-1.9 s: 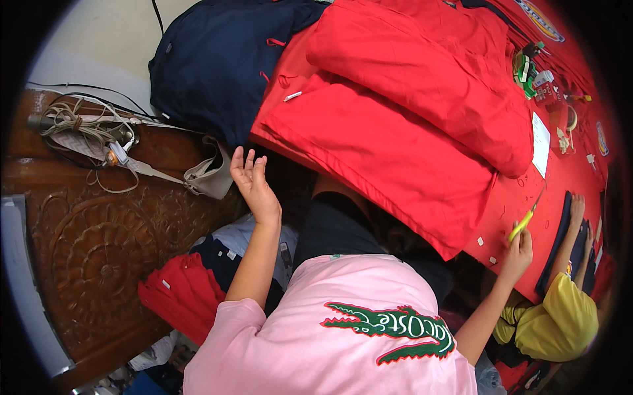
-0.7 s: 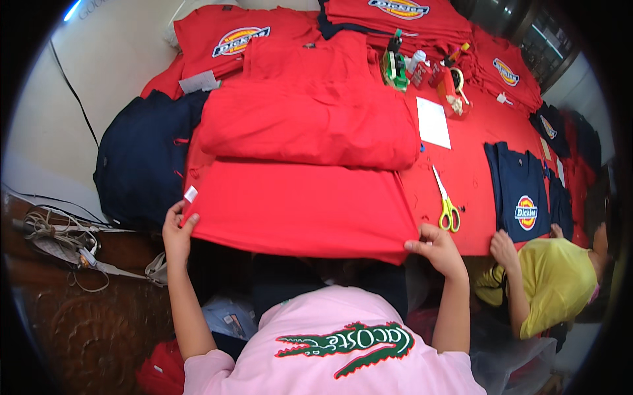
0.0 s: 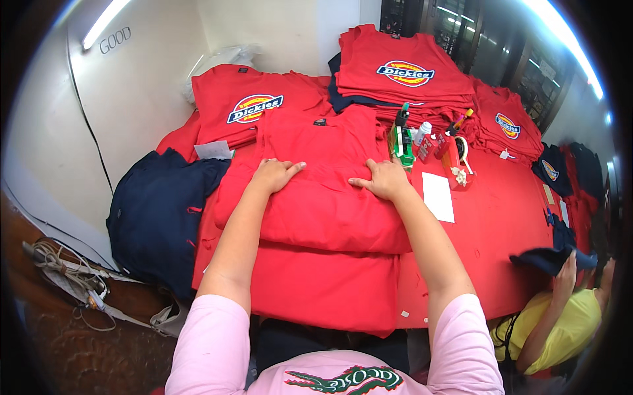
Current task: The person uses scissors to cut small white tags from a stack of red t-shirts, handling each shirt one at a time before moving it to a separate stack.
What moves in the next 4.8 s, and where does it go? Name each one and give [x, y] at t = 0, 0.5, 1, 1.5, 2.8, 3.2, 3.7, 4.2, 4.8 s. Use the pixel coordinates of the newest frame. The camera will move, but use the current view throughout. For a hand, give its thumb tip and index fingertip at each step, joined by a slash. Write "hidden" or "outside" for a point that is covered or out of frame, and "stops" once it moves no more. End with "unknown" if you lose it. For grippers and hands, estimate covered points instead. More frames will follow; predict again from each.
yellow-handled scissors: [449, 279] [449, 279] [449, 279] [449, 279] [449, 279] [449, 279] [449, 279] [449, 279] [430, 284]
stack of red t-shirts: [312, 202] [302, 243] [304, 240] [329, 241] [328, 263] [251, 301] [188, 351] [298, 228] [296, 226]
left hand: [303, 167]/[289, 169] [227, 266]/[237, 249] [254, 245]/[237, 236] [287, 311]/[283, 300] [262, 279]/[277, 269] [242, 288]/[251, 275] [128, 244]/[117, 208] [265, 205]/[248, 184] [411, 238]/[427, 229]
right hand: [352, 181]/[372, 165] [405, 299]/[395, 278] [354, 211]/[362, 187] [285, 280]/[290, 255] [282, 321]/[271, 293] outside outside/[281, 393] [404, 285]/[399, 272] [426, 280]/[433, 277]

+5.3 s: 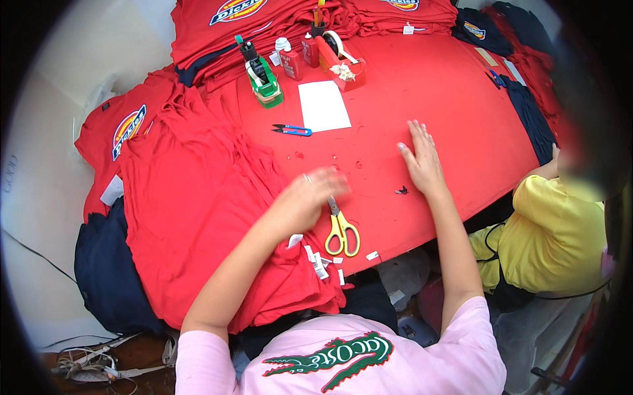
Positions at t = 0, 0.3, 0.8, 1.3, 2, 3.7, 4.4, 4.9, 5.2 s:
yellow-handled scissors: [338, 223] [329, 235] [294, 206] [249, 157] [274, 163] [344, 176] stops
stack of red t-shirts: [208, 207] [208, 207] [208, 207] [208, 207] [208, 207] [208, 207] [208, 207] [205, 244] [214, 225]
left hand: [319, 198]/[343, 186] [326, 226]/[334, 218] [305, 204]/[287, 197] [265, 161]/[279, 164] [279, 163]/[282, 166] [218, 287]/[211, 273] [338, 360]/[353, 341] [149, 281]/[145, 279] [162, 236]/[156, 243]
right hand: [398, 150]/[408, 125] [333, 190]/[318, 175] [363, 215]/[348, 224] [338, 174]/[331, 148] [392, 281]/[389, 264] [376, 229]/[377, 227] [378, 240]/[379, 245] [266, 213]/[286, 186] [285, 202]/[304, 190]

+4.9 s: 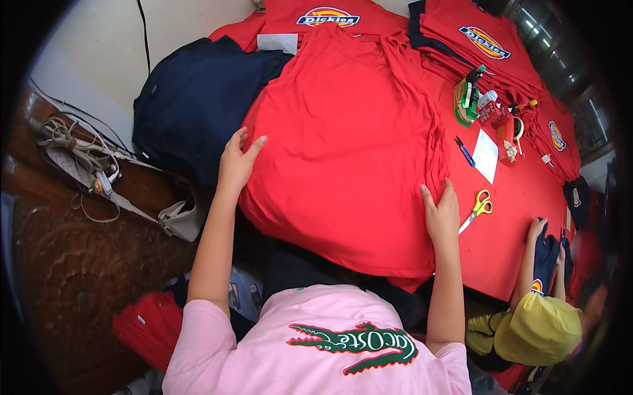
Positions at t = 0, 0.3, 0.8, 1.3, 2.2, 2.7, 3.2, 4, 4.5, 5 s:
yellow-handled scissors: [476, 210] [476, 210] [476, 210] [476, 210] [472, 229] [462, 215] [421, 219] [498, 237] [483, 237] [467, 240]
stack of red t-shirts: [341, 158] [353, 151] [364, 146] [340, 196] stops
red t-shirt with white tag: hidden hidden hidden [370, 139] [370, 139] [370, 139] [368, 137] [363, 147] [355, 146] [352, 149]
left hand: [258, 137]/[247, 132] [304, 116]/[286, 115] [320, 80]/[304, 72] [334, 211]/[334, 175] [319, 181]/[327, 184] [357, 211]/[364, 198] [375, 212]/[373, 189] [300, 190]/[288, 168] [278, 191]/[237, 158] [269, 191]/[238, 168]
right hand: [426, 186]/[446, 183] [433, 191]/[443, 195] [436, 164]/[445, 168] [480, 246]/[479, 233] [471, 247]/[477, 244] [455, 236]/[453, 223] [414, 244]/[416, 236] [471, 239]/[486, 229] [462, 243]/[471, 237] [454, 251]/[461, 242]

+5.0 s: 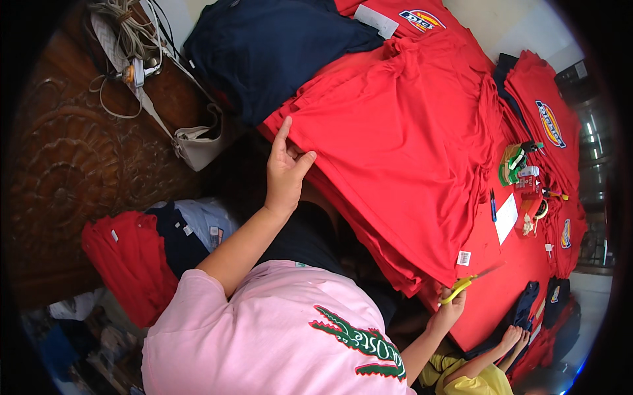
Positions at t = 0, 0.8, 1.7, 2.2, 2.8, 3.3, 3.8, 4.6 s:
blue thread snips: [494, 205] [494, 205] [493, 209] [491, 177] [333, 169] stops
left hand: [316, 155]/[292, 117] [312, 160]/[310, 140] [344, 143]/[346, 131] [321, 158]/[325, 140] [316, 163]/[319, 144] stops
right hand: [447, 287]/[455, 281] [458, 285]/[456, 285] [487, 212]/[500, 205] [489, 183]/[486, 179] [336, 168]/[338, 177] [341, 168]/[339, 178] stops

